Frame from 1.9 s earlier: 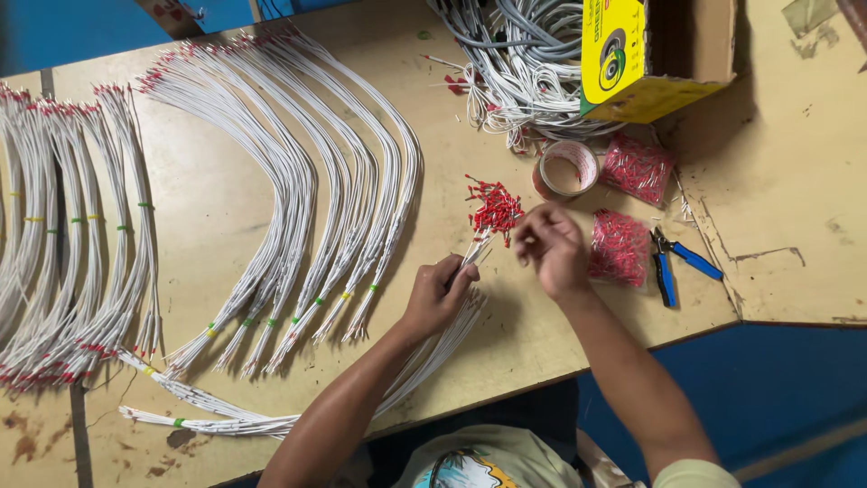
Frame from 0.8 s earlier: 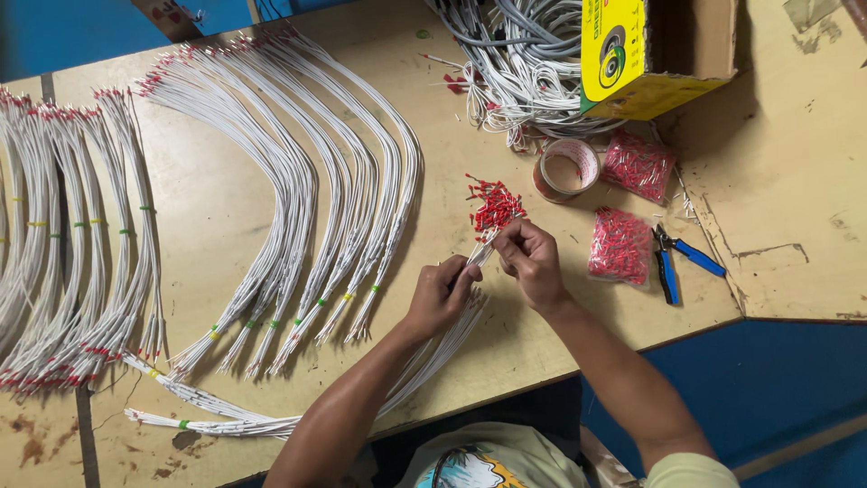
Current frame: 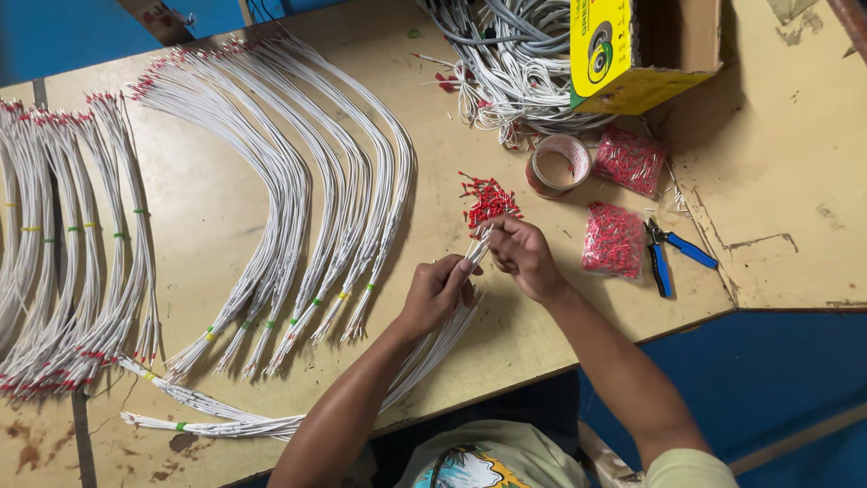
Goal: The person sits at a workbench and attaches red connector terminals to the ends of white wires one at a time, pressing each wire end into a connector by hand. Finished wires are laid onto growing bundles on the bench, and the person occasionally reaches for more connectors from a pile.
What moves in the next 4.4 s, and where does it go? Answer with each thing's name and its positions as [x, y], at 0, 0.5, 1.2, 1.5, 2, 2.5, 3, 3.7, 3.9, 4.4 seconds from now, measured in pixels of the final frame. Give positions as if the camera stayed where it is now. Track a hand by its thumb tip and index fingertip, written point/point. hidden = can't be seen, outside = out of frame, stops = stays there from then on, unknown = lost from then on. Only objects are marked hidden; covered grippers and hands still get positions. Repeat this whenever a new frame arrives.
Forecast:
left hand: [470, 261]/[478, 275] [472, 272]/[472, 281] [466, 269]/[469, 283] stops
right hand: [491, 233]/[479, 232] [495, 237]/[496, 244] [522, 229]/[512, 234] [494, 237]/[485, 240] [489, 241]/[493, 243] [552, 204]/[552, 212] [495, 243]/[480, 243] [482, 251]/[489, 254] [481, 252]/[487, 255] [518, 235]/[510, 232]

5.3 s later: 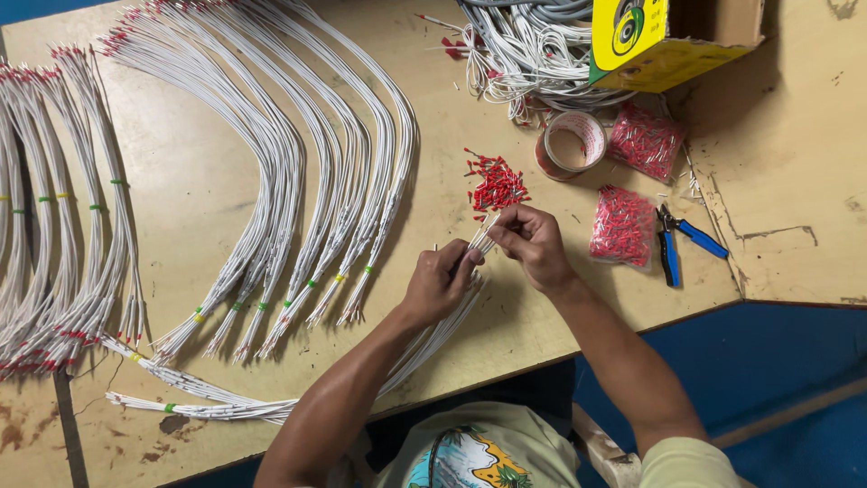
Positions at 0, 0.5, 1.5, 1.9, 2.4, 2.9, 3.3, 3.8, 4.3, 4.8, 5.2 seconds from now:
right hand: [492, 232]/[496, 234] [544, 215]/[533, 213] [495, 223]/[492, 229] [494, 224]/[494, 227] [506, 216]/[507, 226] [530, 203]/[511, 216] [491, 232]/[486, 230] [487, 229]/[484, 233] [500, 235]/[502, 241] [501, 230]/[506, 237] [601, 178]/[610, 193]

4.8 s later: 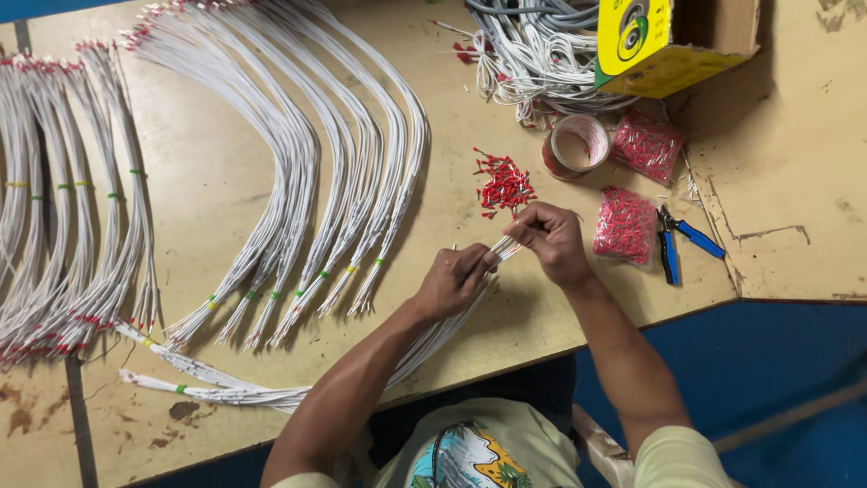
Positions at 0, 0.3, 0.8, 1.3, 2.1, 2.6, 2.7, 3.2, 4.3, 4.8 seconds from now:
bundle of white wires: [425, 340] [423, 347] [424, 344] [418, 344] [410, 311] [408, 302] [407, 302] [407, 306] [410, 320] [410, 320]
red connector terminal: hidden hidden hidden hidden hidden [473, 201] [470, 191] [480, 190] [489, 207] [484, 214]
left hand: [493, 256]/[488, 269] [488, 258]/[488, 269] [490, 253]/[496, 261] [484, 252]/[492, 251] [469, 241]/[469, 239] [455, 228]/[450, 226] [455, 227]/[451, 224] [459, 226]/[457, 216] [473, 236]/[470, 222] [472, 234]/[469, 219]
right hand: [512, 227]/[517, 234] [608, 178]/[616, 192] [644, 183]/[634, 198] [650, 37]/outside [520, 207]/[527, 202] [477, 205]/[471, 198] [477, 196]/[471, 188] [491, 190]/[489, 182] [504, 202]/[501, 198] [493, 213]/[494, 205]

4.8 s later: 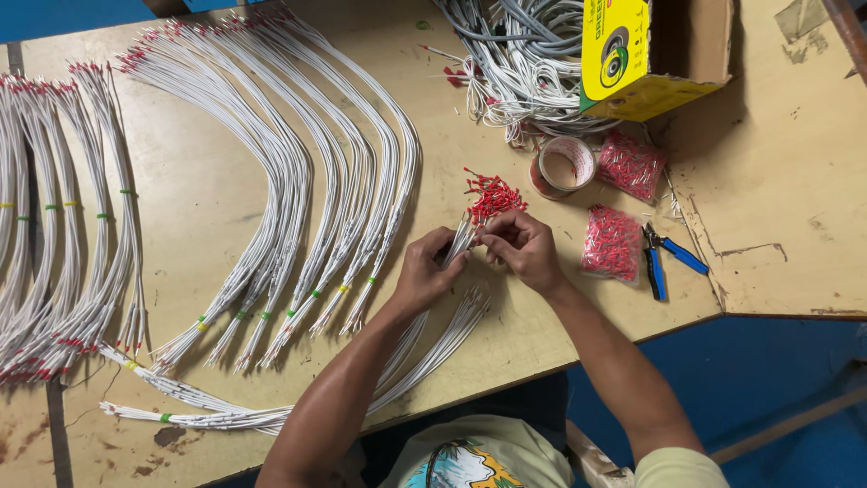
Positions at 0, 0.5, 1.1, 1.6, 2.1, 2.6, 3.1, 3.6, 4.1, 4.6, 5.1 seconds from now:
bundle of white wires: [405, 344] [404, 343] [406, 347] [405, 346] [404, 348] [404, 347] [403, 345] [398, 343] [403, 332] [400, 329] [405, 319]
red connector terminal: hidden hidden [512, 214] [510, 216] [497, 218] [495, 216] [491, 219] [480, 211] hidden hidden hidden
left hand: [466, 257]/[463, 243] [466, 256]/[461, 246] [469, 255]/[466, 247] [467, 255]/[461, 243] [466, 260]/[472, 246] [464, 260]/[467, 244] [464, 258]/[466, 243] [453, 255]/[452, 250] [451, 251]/[445, 249] [446, 249]/[439, 251] [443, 248]/[437, 251]
right hand: [486, 236]/[487, 228] [500, 240]/[480, 235] [517, 218]/[518, 211] [509, 220]/[518, 216] [500, 219]/[500, 213] [508, 213]/[504, 209] [503, 216]/[499, 212] [484, 223]/[482, 216] [500, 215]/[510, 200] [502, 215]/[512, 210] [505, 217]/[513, 213]

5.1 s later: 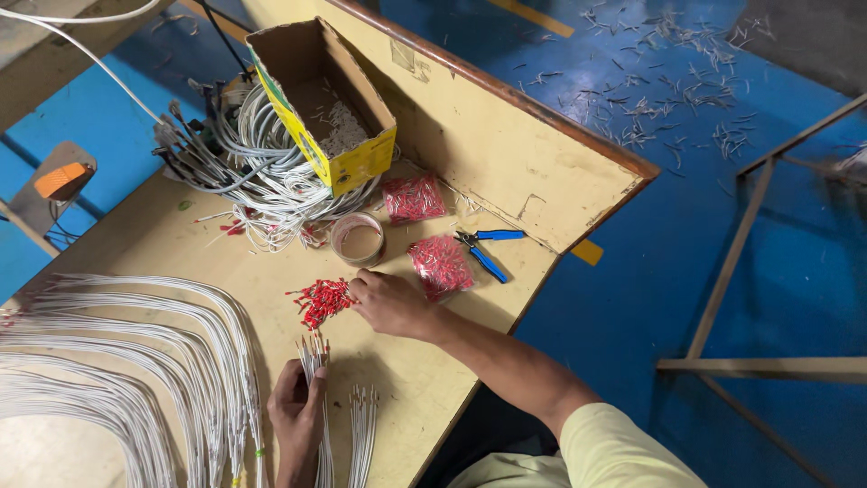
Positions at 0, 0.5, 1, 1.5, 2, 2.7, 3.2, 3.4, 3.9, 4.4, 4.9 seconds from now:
bundle of white wires: [325, 458] [325, 457] [325, 465] [335, 483] [336, 486] [335, 487] outside outside [332, 485] stops
red connector terminal: hidden hidden hidden [352, 314] [335, 325] [342, 344] hidden hidden hidden hidden hidden
red connector terminal: hidden hidden hidden hidden hidden hidden hidden [393, 328] [382, 323] [334, 327] [336, 330]
left hand: [322, 371]/[320, 376] [323, 369]/[320, 375] [327, 366]/[323, 372] [337, 364]/[331, 359] [343, 364]/[336, 357] [343, 364]/[332, 356] [341, 365]/[331, 364] [341, 364]/[333, 361] stops
right hand: [355, 308]/[361, 300] [363, 302]/[362, 296] [356, 305]/[360, 297] [350, 318]/[351, 311] [350, 318]/[341, 318] [350, 331]/[345, 326] [365, 305]/[365, 299] [386, 320]/[383, 308] [383, 324]/[385, 317] [342, 317]/[338, 315] [344, 317]/[340, 315]

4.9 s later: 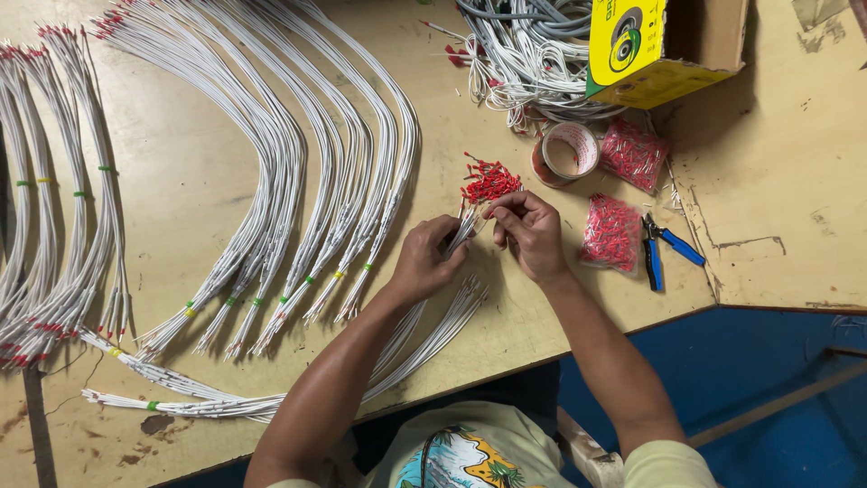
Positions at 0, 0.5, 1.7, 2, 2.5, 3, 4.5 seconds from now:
red connector terminal: hidden hidden [486, 211] [475, 222] [471, 225] hidden hidden
right hand: [498, 209]/[496, 204] [503, 206]/[502, 202] [498, 212]/[497, 202] [493, 214]/[493, 209] [490, 219]/[492, 212] [511, 206]/[509, 202] [508, 207]/[514, 203]

